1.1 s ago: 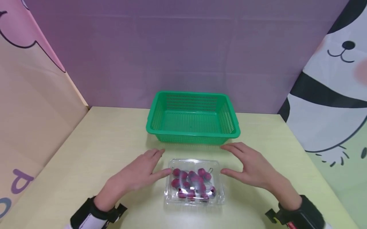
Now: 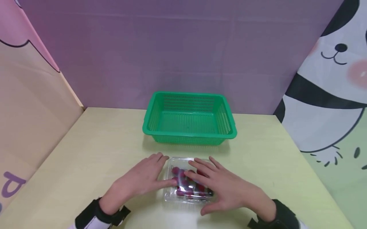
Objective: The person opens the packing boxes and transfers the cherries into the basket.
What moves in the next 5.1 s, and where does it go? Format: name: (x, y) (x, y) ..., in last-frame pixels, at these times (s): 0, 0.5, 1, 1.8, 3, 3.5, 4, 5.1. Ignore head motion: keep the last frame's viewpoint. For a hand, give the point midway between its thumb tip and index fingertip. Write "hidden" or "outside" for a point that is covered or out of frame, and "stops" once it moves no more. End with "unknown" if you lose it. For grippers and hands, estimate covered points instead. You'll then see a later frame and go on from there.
right hand: (194, 191) (192, 187) (191, 185) (190, 182) (188, 176) (188, 177) (188, 177) (191, 170)

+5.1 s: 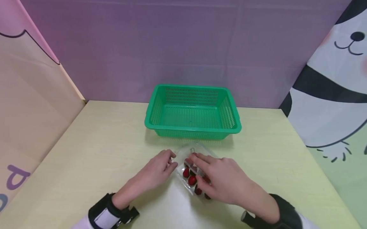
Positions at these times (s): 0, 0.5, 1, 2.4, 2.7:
left hand: (177, 160) (179, 162) (179, 159) (178, 152) (177, 149)
right hand: (194, 167) (203, 155) (211, 150) (248, 148) (250, 155)

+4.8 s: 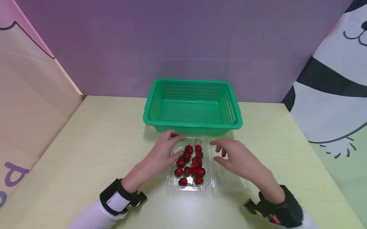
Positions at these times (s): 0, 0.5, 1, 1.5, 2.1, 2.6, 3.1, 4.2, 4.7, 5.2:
bunch of red cherries: (197, 163) (197, 163) (197, 162) (197, 162) (199, 158) (202, 152) (205, 140) (221, 117) (223, 114) (225, 118)
left hand: (185, 146) (187, 147) (188, 150) (188, 151) (188, 151) (188, 153) (189, 154) (188, 156) (189, 154) (189, 153)
right hand: (213, 152) (198, 161) (195, 164) (195, 164) (197, 162) (200, 155) (207, 143) (222, 118) (226, 115) (226, 117)

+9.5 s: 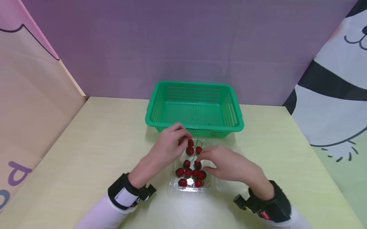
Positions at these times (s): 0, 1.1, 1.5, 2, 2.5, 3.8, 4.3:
bunch of red cherries: (187, 142) (184, 125) (181, 119) (177, 115) (173, 114) hidden (169, 124)
left hand: (190, 138) (185, 120) (181, 115) (176, 112) (173, 112) (169, 115) (169, 115)
right hand: (201, 168) (202, 174) (202, 177) (201, 178) (199, 179) (199, 176) (198, 175)

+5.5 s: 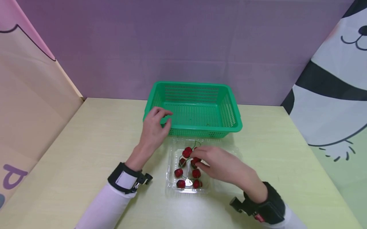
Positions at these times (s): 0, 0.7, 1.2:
bunch of red cherries: (192, 158) (198, 147) (204, 135)
right hand: (194, 165) (199, 154) (205, 142)

